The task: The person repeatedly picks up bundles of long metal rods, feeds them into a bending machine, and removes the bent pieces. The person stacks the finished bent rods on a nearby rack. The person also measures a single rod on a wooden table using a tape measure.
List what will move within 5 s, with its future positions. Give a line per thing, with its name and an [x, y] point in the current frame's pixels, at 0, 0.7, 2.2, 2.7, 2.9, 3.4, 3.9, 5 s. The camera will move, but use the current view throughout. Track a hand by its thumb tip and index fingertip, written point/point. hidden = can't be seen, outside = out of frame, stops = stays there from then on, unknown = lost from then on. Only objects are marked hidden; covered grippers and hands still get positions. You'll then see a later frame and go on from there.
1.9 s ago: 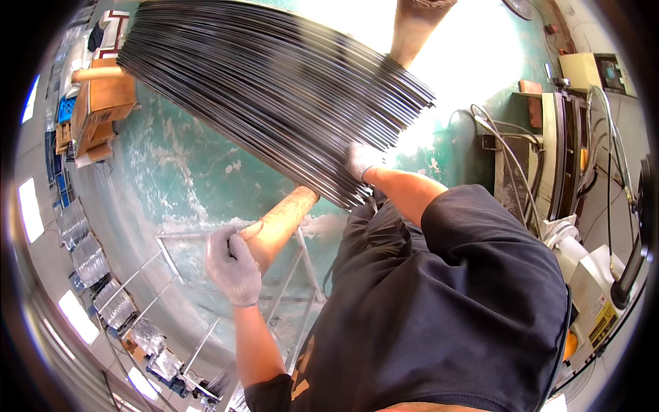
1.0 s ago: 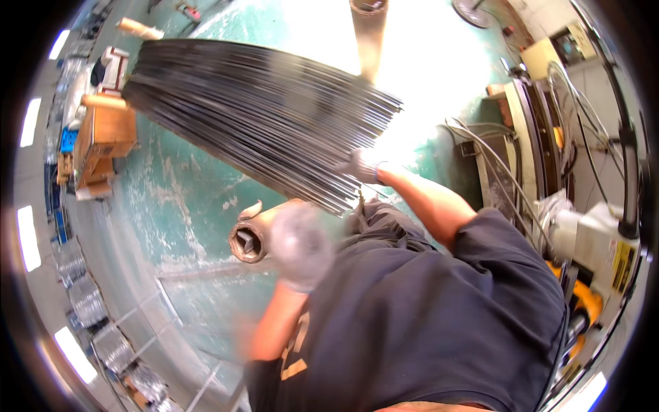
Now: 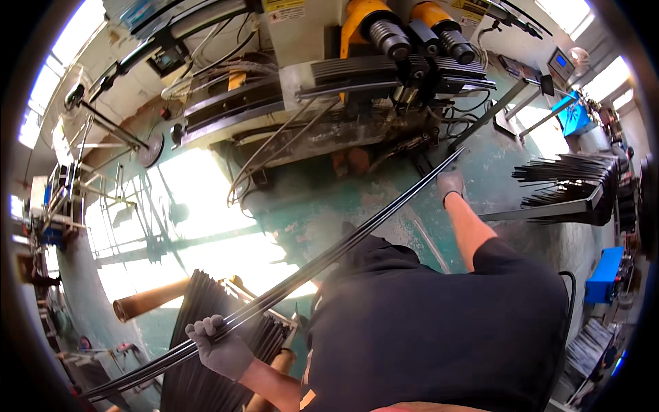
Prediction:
bundle of long dark metal rods: [329, 255] [352, 147] [358, 91] [355, 102] [364, 81] [354, 92] [331, 78] [288, 79]
left hand: [191, 331]/[192, 326] [184, 147]/[197, 140] [222, 105]/[222, 101] [242, 90]/[250, 86] [219, 100]/[229, 96] [272, 83]/[284, 87] [186, 143]/[204, 134] [121, 144]/[139, 140]
right hand: [432, 172]/[429, 172] [468, 113]/[458, 115] [413, 74]/[415, 77] [432, 73]/[426, 76] [439, 98]/[431, 100] [411, 103]/[409, 106] [413, 155]/[411, 162] [365, 185]/[366, 195]

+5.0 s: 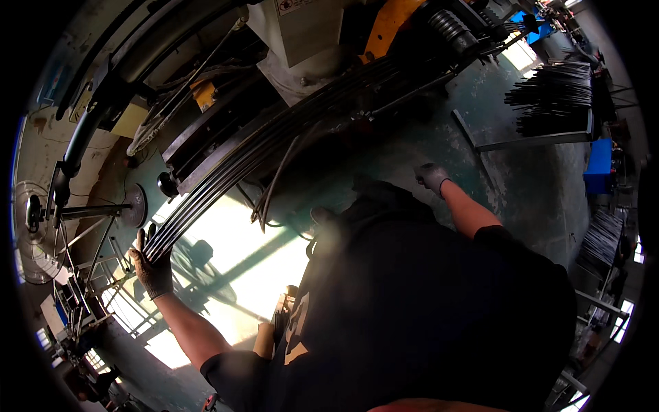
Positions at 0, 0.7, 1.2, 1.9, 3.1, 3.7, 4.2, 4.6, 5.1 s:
bundle of long dark metal rods: [345, 91] [392, 81] [392, 81] [392, 81] [467, 45] [459, 47] [458, 39] stops
left hand: [128, 250]/[143, 228] [258, 243]/[264, 237] [314, 193]/[316, 197] [271, 161]/[280, 155] unknown
right hand: [415, 168]/[418, 176] [413, 146]/[414, 145] [424, 141]/[427, 142] [465, 87]/[459, 86] [444, 35]/[437, 26] [442, 33]/[437, 26] [455, 22]/[450, 19] stops

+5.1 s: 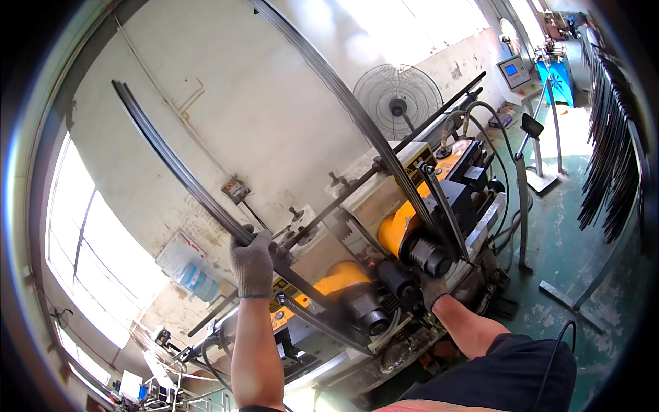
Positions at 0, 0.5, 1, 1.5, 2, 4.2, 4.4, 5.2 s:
bundle of long dark metal rods: [402, 291] [401, 298] [403, 305] [401, 311] [407, 359] hidden hidden hidden
left hand: [266, 233]/[255, 229] [272, 252]/[264, 246] [264, 255]/[256, 251] [263, 253]/[257, 248] [241, 370]/[230, 365] unknown
right hand: [412, 269]/[415, 263] [417, 278]/[417, 277] [415, 285]/[415, 284] [420, 289]/[421, 289] [445, 313]/[442, 313] unknown

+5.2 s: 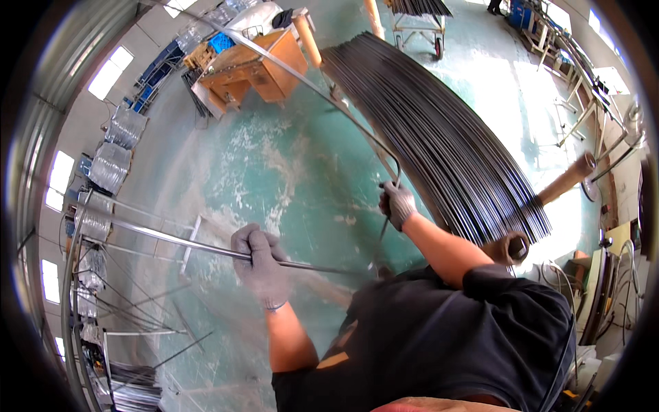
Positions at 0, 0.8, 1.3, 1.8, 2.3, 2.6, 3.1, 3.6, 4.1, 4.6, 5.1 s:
single U-shaped metal rod: [319, 91] [303, 130] [282, 93] [274, 69] [273, 57] stops
left hand: [256, 229]/[261, 225] [267, 130]/[266, 130] [258, 102]/[257, 102] [255, 76]/[254, 77] [257, 67]/[255, 68] [258, 57]/[257, 57] [268, 57]/[268, 58] stops
right hand: [386, 178]/[384, 183] [335, 93]/[334, 105] [303, 61]/[306, 69] [291, 46]/[292, 52] [281, 43]/[284, 46] [279, 45]/[281, 45] [278, 45]/[277, 45] [278, 43]/[279, 43] [274, 40]/[272, 40] [272, 40]/[270, 40] [275, 45]/[274, 46]

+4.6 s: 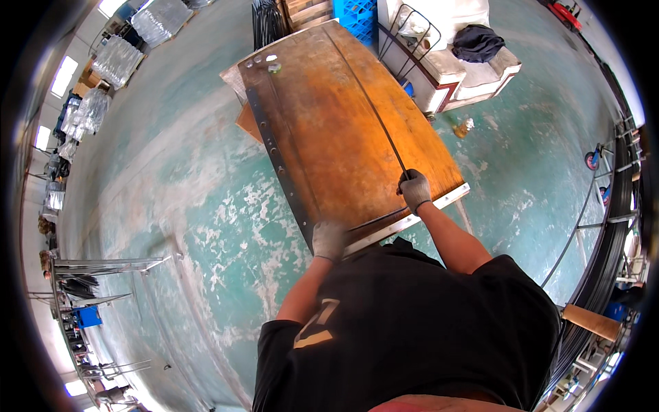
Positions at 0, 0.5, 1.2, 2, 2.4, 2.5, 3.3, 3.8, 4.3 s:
single U-shaped metal rod: [375, 219] [374, 223] [377, 228] [375, 231] [373, 232] [374, 231] [334, 237] [354, 233] [371, 229]
left hand: [343, 234]/[344, 231] [340, 238]/[341, 236] [345, 252]/[344, 247] [346, 248]/[344, 245] [345, 248]/[341, 246] [344, 249]/[342, 245] [322, 214]/[322, 207] [305, 237]/[303, 228] [340, 244]/[341, 236]
right hand: [404, 183]/[402, 183] [402, 187]/[398, 187] [407, 203]/[408, 197] [408, 204]/[412, 198] [406, 205]/[411, 199] [406, 205]/[411, 200] [343, 218]/[347, 213] [384, 180]/[385, 183] [404, 198]/[406, 189]

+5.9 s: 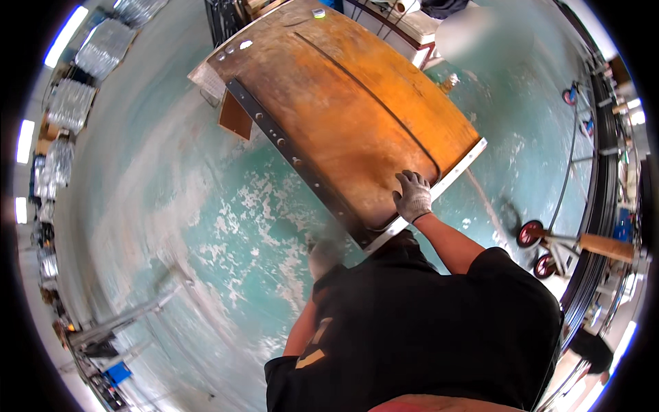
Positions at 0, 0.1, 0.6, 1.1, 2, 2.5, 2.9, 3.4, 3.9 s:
single U-shaped metal rod: [406, 208] [405, 212] [406, 204] [402, 150] stops
small green and silver tape measure: [319, 13] [319, 13] [319, 13] [319, 13] [244, 67] [225, 78] [223, 91] [200, 109] [194, 116]
left hand: [329, 249]/[326, 244] [306, 258]/[305, 254] [262, 233]/[261, 227] [207, 159]/[208, 158] [234, 58]/[238, 44] [227, 81]/[234, 72] [225, 92]/[230, 87] [209, 123]/[207, 127] [203, 129]/[198, 137]
right hand: [401, 191]/[406, 174] [397, 196]/[410, 179] [400, 182]/[422, 173] [319, 35]/[327, 27] [245, 61]/[253, 60] [221, 78]/[227, 81] [222, 96]/[229, 100] [300, 30]/[302, 38] [315, 46]/[333, 41]

